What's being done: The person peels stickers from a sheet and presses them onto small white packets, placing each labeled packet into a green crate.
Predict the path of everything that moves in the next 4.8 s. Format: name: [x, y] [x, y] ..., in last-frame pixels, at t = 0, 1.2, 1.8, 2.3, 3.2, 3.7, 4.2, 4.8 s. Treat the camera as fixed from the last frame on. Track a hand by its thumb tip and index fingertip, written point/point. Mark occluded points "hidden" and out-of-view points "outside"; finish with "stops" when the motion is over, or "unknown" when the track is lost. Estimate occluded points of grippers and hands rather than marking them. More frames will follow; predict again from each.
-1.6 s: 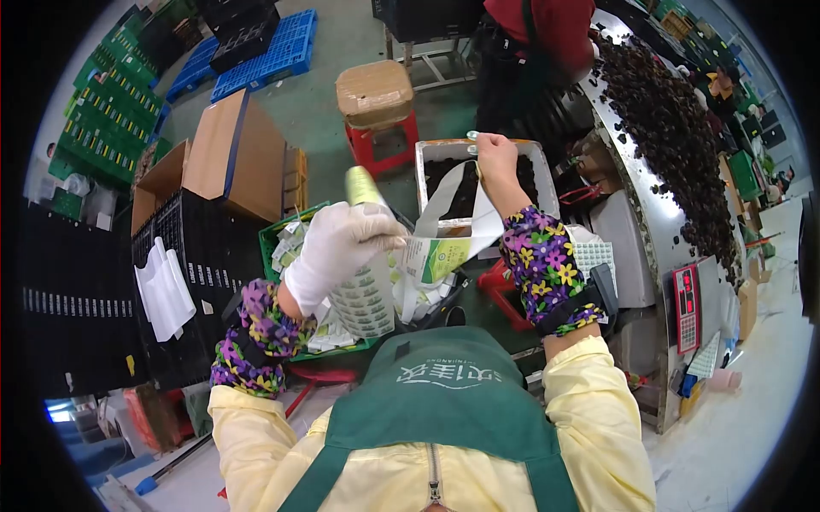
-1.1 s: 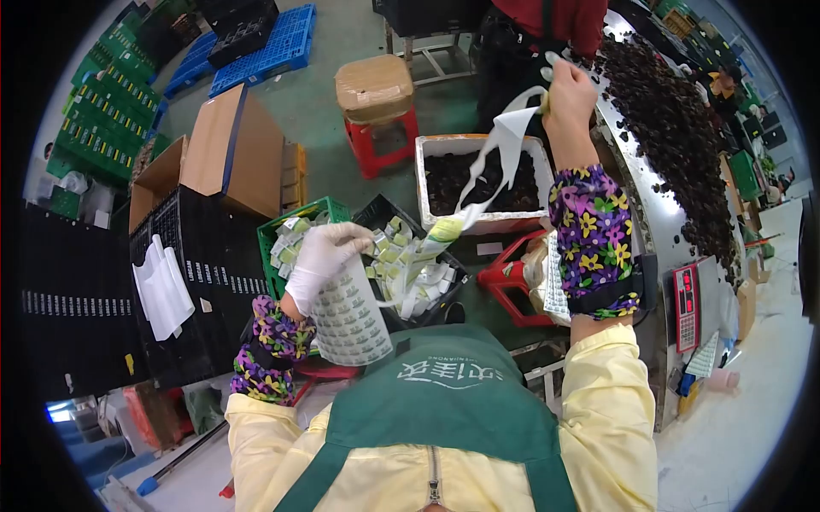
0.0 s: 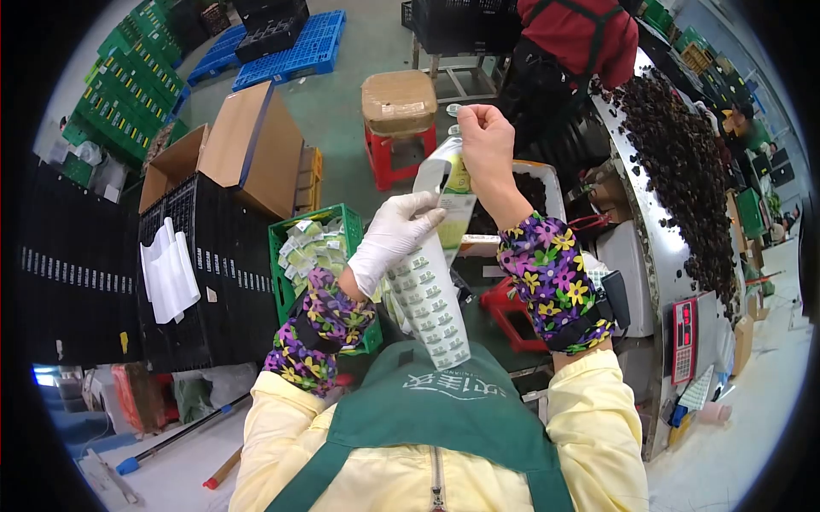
long green and white label strip: [451, 186] [425, 210] [433, 215] [451, 201] [423, 204] [425, 206] [423, 195] [432, 200]
sheet of small green stickers: [427, 301] [405, 307] [402, 304] [402, 311] [404, 309] [409, 315] [417, 305] [409, 311]
left hand: [447, 213]/[447, 215] [413, 209]/[419, 196] [416, 215]/[421, 200] [436, 229]/[444, 213] [417, 207]/[423, 195] [428, 210]/[428, 192] [427, 201]/[420, 178] [431, 211]/[437, 204]
right hand: [465, 110]/[463, 117] [466, 175]/[463, 186] [488, 188]/[483, 197] [478, 134]/[472, 138] [466, 193]/[466, 200] [456, 196]/[458, 204] [460, 193]/[484, 171] [466, 150]/[483, 129]

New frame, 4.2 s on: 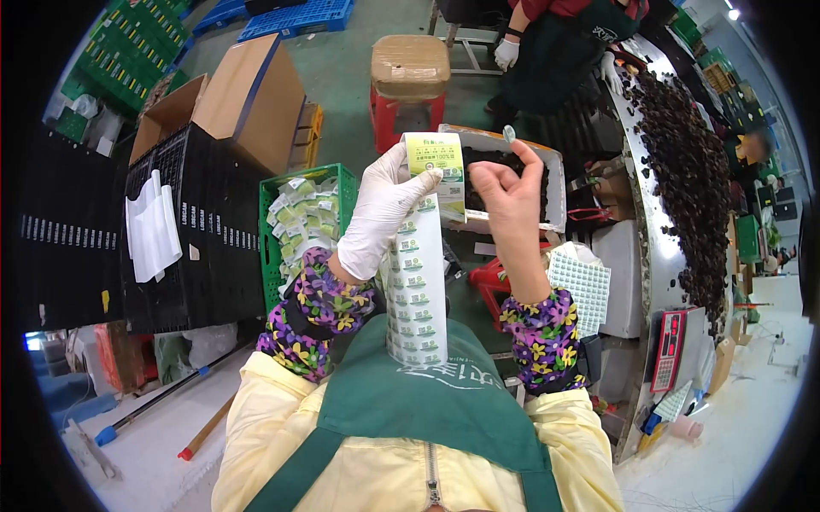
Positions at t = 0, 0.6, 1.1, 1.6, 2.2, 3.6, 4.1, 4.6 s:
long green and white label strip: [437, 164] [446, 171] [441, 172] [446, 171] [462, 168] [449, 192] [417, 199] [419, 190]
sheet of small green stickers: [416, 284] [407, 290] [409, 291] [408, 291] [367, 261] [357, 311] [363, 305] [368, 305]
left hand: [441, 172]/[435, 145] [444, 183]/[450, 175] [433, 173]/[440, 161] [434, 179]/[441, 162] [425, 204]/[430, 166] [428, 225]/[440, 219] [411, 207]/[424, 195] [414, 212]/[423, 198]
right hand: [478, 167]/[506, 147] [490, 122]/[510, 103] [465, 183]/[468, 187] [451, 184]/[454, 181] [488, 136]/[465, 137] [474, 149]/[472, 156] [458, 199]/[461, 174] [452, 202]/[453, 183]

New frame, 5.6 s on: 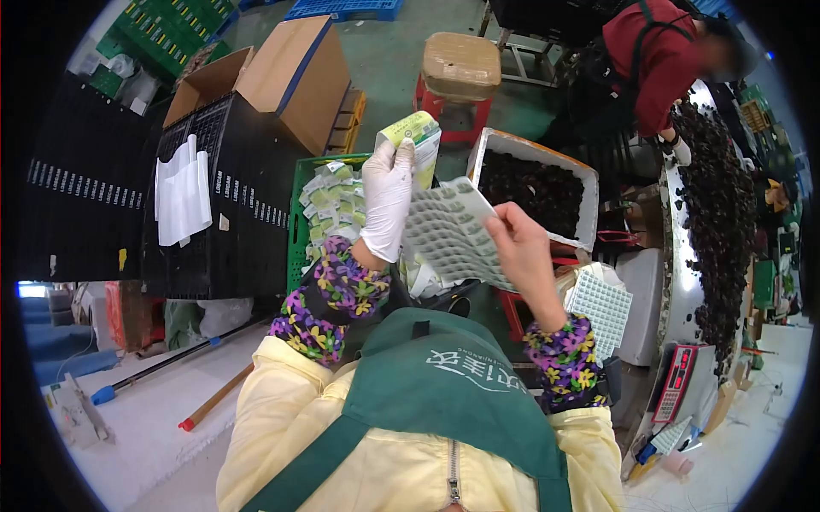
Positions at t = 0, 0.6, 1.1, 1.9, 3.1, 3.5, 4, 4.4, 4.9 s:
long green and white label strip: [414, 138] [437, 189] [463, 222] [468, 242] [461, 241] [463, 244] [442, 230] [426, 220] [428, 222]
sheet of small green stickers: [456, 234] [471, 262] [484, 272] [497, 291] [483, 285] [487, 289] [478, 264] [476, 272] [471, 279]
left hand: [409, 140]/[416, 136] [433, 187]/[404, 132] [466, 240]/[464, 239] [466, 267]/[470, 265] [472, 285]/[474, 275] [473, 290]/[477, 278] [420, 223]/[424, 222] [432, 235]/[429, 223] [425, 229]/[426, 223]
right hand: [489, 220]/[491, 222] [506, 248]/[508, 244] [504, 258]/[507, 254] [495, 244]/[512, 205] [483, 252]/[488, 258] [483, 249]/[487, 251] [537, 280]/[553, 262] [540, 264]/[545, 251] [541, 263]/[551, 257]

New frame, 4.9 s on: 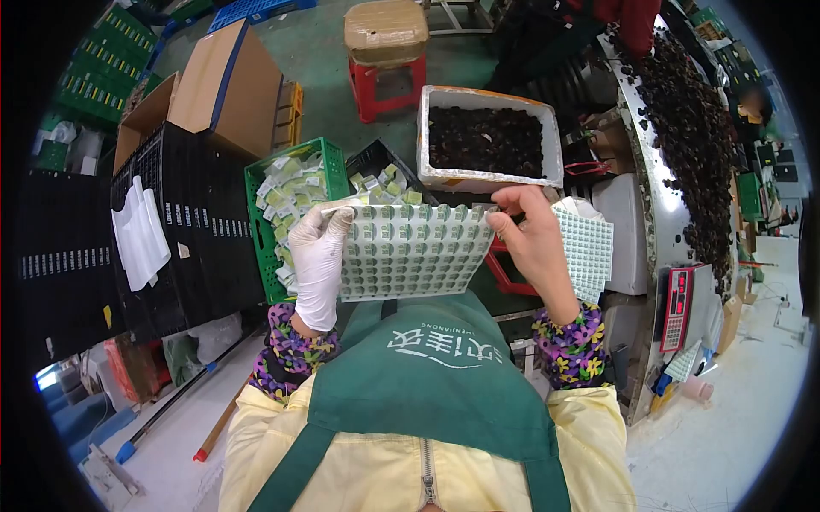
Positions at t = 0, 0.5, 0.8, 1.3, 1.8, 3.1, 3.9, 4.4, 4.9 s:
long green and white label strip: [352, 200] [350, 197] [397, 222] [393, 224] [389, 214] [386, 227] [394, 230] [393, 232] [349, 210]
sheet of small green stickers: [413, 250] [405, 253] [452, 283] [442, 271] [427, 259] [418, 266] [435, 280] [437, 275] [406, 254]
left hand: [349, 208]/[352, 201] [371, 226]/[374, 217] [414, 263]/[420, 255] [416, 272]/[418, 258] [419, 274]/[422, 258] [418, 273]/[417, 261] [418, 275]/[420, 265] [419, 277]/[421, 266] [358, 219]/[360, 209]
right hand: [490, 214]/[501, 204] [509, 181]/[508, 185] [401, 187]/[404, 192] [436, 162]/[438, 174] [409, 222]/[425, 216] [414, 232]/[416, 214] [422, 229]/[418, 210] [418, 225]/[417, 208] [465, 245]/[472, 233]

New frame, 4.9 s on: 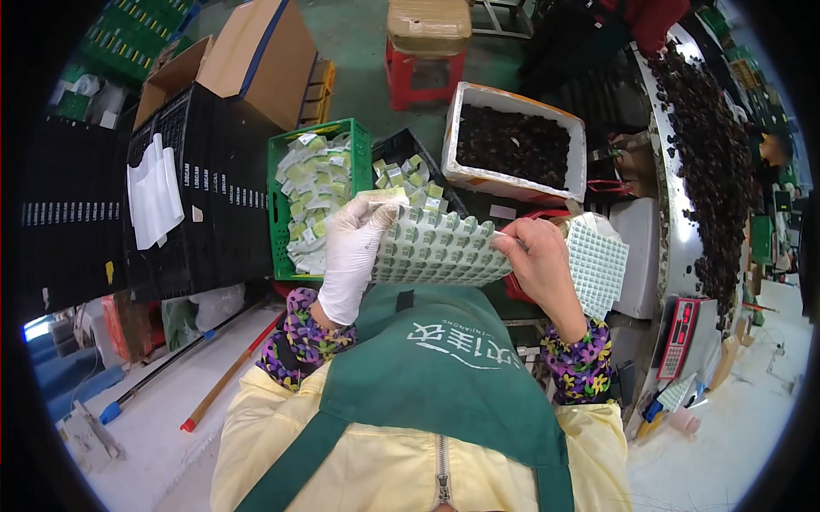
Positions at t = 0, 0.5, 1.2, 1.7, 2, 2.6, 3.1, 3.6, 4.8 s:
long green and white label strip: [388, 196] [399, 196] [430, 217] [428, 219] [456, 201] [423, 211] [457, 189] [454, 188] [435, 215]
sheet of small green stickers: [439, 248] [433, 254] [472, 281] [468, 260] [482, 295] [482, 298] [482, 301] [483, 284] [473, 235]
left hand: [397, 206]/[399, 197] [405, 212]/[408, 205] [449, 273]/[452, 263] [452, 271]/[456, 258] [458, 287]/[460, 279] [450, 259]/[451, 251] [462, 273]/[467, 266] [455, 271]/[460, 261] [452, 262]/[461, 249]
right hand: [498, 248]/[507, 236] [480, 236]/[487, 229] [493, 162]/[493, 170] [463, 222]/[472, 226] [479, 168]/[475, 177] [455, 224]/[465, 209] [483, 151]/[485, 163] [487, 142]/[479, 152] [479, 203]/[474, 184]

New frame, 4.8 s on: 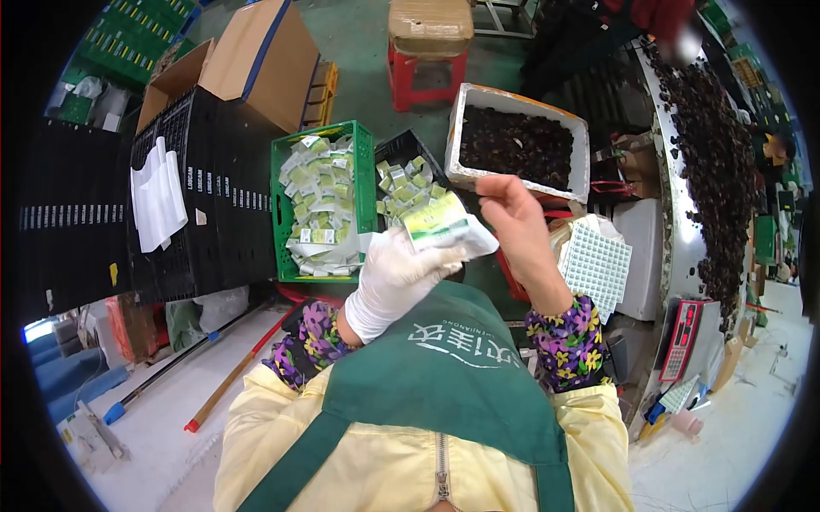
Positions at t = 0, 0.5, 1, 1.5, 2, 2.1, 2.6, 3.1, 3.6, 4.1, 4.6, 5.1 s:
long green and white label strip: [436, 221] [403, 199] [422, 205] [457, 221] [429, 221] [433, 220] [450, 216] [438, 221] [448, 216] [439, 226] [431, 226] [417, 211]
sheet of small green stickers: [474, 241] [452, 251] [443, 257] [471, 291] [446, 282] [451, 281] [486, 265] [467, 266] [484, 278] [474, 267] [463, 268] [452, 269]
left hand: [453, 268]/[462, 255] [408, 206]/[410, 200] [439, 225]/[440, 218] [465, 275]/[470, 266] [449, 258]/[452, 251] [454, 259]/[455, 253] [458, 267]/[459, 255] [451, 262]/[452, 253] [457, 275]/[457, 265] [457, 271]/[458, 263] [459, 274]/[461, 263] [428, 224]/[428, 223]
right hand: [480, 208]/[475, 189] [509, 244]/[520, 233] [460, 236]/[457, 226] [469, 177]/[470, 182] [468, 220]/[468, 229] [463, 222]/[463, 232] [471, 192]/[468, 212] [471, 220]/[471, 209] [468, 203]/[467, 211] [466, 224]/[468, 199] [456, 226]/[454, 207] [481, 236]/[489, 234]

